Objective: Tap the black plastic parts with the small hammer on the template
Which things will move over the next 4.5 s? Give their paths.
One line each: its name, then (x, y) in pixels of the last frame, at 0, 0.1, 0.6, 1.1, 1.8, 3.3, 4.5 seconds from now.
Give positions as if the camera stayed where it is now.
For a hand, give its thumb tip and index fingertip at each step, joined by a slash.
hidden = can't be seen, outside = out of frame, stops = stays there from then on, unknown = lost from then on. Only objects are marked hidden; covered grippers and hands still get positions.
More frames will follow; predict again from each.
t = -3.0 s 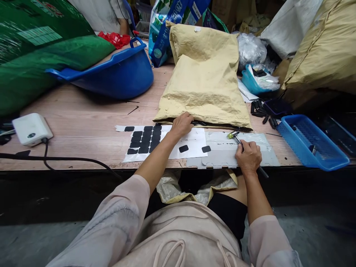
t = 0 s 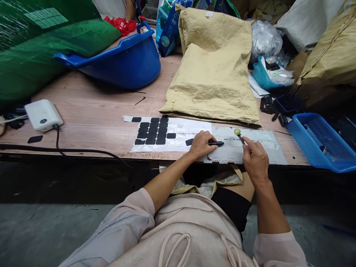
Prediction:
small hammer with yellow tip: (243, 141) (241, 140) (237, 135) (237, 135) (237, 135) (241, 136) (235, 144)
left hand: (215, 146)/(215, 143) (215, 146)/(215, 143) (216, 149)/(216, 145) (199, 182)/(202, 175) (199, 113)/(202, 110) (215, 145)/(216, 142) (217, 148)/(217, 143)
right hand: (245, 146)/(242, 137) (245, 145)/(241, 138) (240, 138)/(237, 132) (240, 138)/(237, 133) (240, 138)/(237, 133) (243, 139)/(240, 134) (238, 150)/(234, 141)

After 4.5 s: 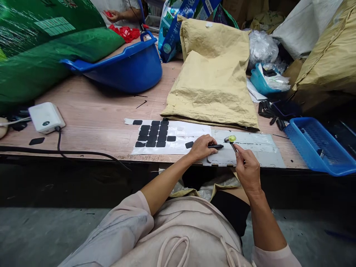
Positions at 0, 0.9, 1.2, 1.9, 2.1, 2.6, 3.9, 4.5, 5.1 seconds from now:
small hammer with yellow tip: (234, 148) (228, 149) (224, 152) (240, 146) (242, 145) (232, 138) (243, 147) (232, 140) (232, 139)
left hand: (216, 151)/(216, 146) (214, 151)/(214, 148) (214, 151)/(215, 148) (213, 151)/(217, 146) (213, 150)/(216, 148) (213, 150)/(216, 148) (242, 147)/(248, 139) (207, 113)/(209, 108) (208, 134)/(207, 123)
right hand: (237, 153)/(233, 144) (232, 155)/(226, 146) (230, 157)/(222, 149) (243, 152)/(239, 143) (244, 150)/(241, 143) (235, 141)/(231, 136) stops

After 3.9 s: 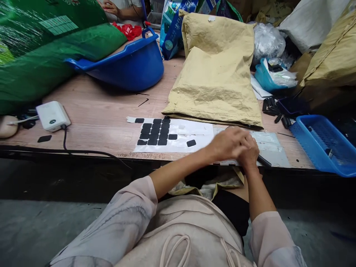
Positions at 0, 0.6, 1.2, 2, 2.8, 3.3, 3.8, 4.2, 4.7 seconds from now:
small hammer with yellow tip: (246, 145) (234, 139) (234, 138) (235, 138) (232, 142) (233, 142) (229, 145) (225, 143) (236, 141)
black plastic part: hidden hidden (209, 126) (212, 137) (218, 141) stops
left hand: (245, 146)/(251, 138) (209, 111)/(210, 105) (209, 132)/(208, 121) (212, 141)/(213, 137) (217, 144)/(216, 141) stops
right hand: (235, 140)/(234, 136) (236, 140)/(234, 135) (236, 140)/(234, 136) (236, 140)/(234, 136) (235, 148)/(229, 138) (238, 148)/(232, 139) (234, 150)/(227, 142) (231, 149)/(224, 140) (239, 145)/(235, 137)

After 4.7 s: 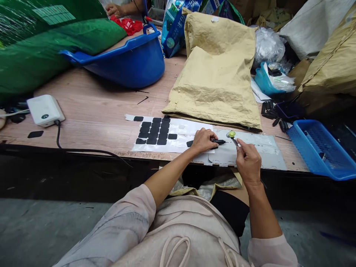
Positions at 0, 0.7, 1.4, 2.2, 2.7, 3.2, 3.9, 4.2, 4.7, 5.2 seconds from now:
black plastic part: (217, 141) (218, 182) hidden hidden hidden hidden hidden hidden hidden hidden
black plastic part: hidden hidden hidden (215, 122) (214, 143) stops
left hand: (216, 145)/(217, 141) (214, 182)/(217, 178) unknown
right hand: (238, 147)/(235, 139) (236, 143)/(234, 138) (236, 143)/(234, 139) (236, 143)/(234, 139) (236, 143)/(234, 139) (237, 142)/(235, 138) (231, 152)/(226, 142) (233, 151)/(228, 141) (242, 146)/(238, 138) (237, 142)/(234, 137)

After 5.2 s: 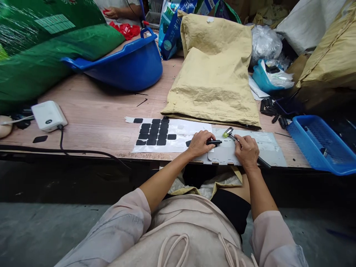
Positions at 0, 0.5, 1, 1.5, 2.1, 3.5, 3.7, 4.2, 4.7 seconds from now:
small hammer with yellow tip: (234, 139) (234, 138) (234, 138) (234, 139) (235, 139) (225, 145) (224, 146) (230, 142) (230, 143)
black plastic part: (214, 142) (209, 184) hidden hidden hidden hidden hidden hidden hidden
left hand: (212, 145)/(214, 141) (204, 185)/(210, 184) (201, 128)/(203, 130) (191, 117)/(195, 116) (195, 116)/(193, 114) (214, 146)/(214, 142) stops
right hand: (237, 141)/(234, 135) (237, 141)/(234, 136) (236, 141)/(234, 136) (236, 141)/(234, 137) (236, 141)/(235, 137) (229, 150)/(223, 140) (228, 152)/(221, 143) (234, 146)/(228, 137) (233, 149)/(227, 139)

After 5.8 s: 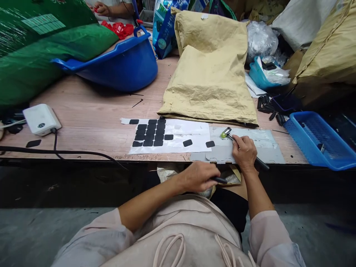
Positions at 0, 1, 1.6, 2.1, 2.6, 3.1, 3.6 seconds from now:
small hammer with yellow tip: (232, 139) (241, 145) (232, 139) (234, 138) (226, 145) (231, 146) (234, 135)
left hand: (214, 179)/(215, 176) (245, 124)/(241, 121) (210, 143)/(207, 142) (215, 146)/(214, 142) stops
right hand: (235, 141)/(232, 136) (234, 142)/(232, 138) (234, 141)/(232, 136) (236, 140)/(234, 135) (230, 150)/(224, 140) (235, 149)/(229, 141) (238, 136)/(234, 132)

